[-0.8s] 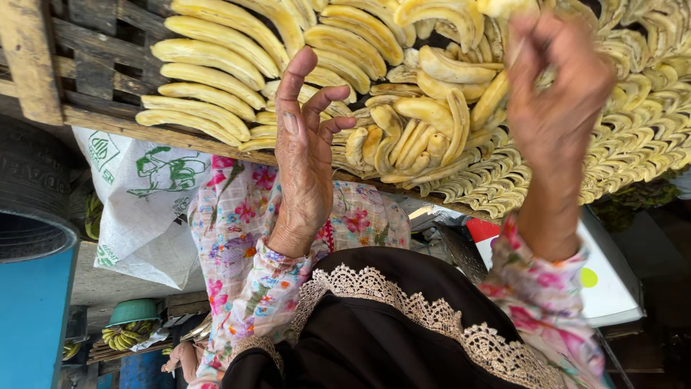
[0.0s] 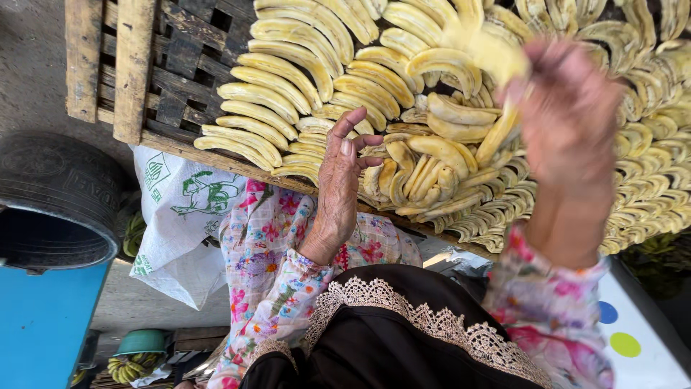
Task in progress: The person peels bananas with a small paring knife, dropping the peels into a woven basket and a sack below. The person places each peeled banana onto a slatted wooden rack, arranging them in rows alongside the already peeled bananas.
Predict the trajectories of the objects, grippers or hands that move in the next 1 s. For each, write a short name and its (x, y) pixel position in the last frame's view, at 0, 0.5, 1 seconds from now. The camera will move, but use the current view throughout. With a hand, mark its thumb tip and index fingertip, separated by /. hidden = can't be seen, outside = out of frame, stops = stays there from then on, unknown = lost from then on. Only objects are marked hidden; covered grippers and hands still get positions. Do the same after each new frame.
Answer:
peeled banana slice: (488, 52) (506, 66) (506, 66)
left hand: (344, 143)/(357, 111) (326, 127)/(343, 95) (336, 135)/(346, 103)

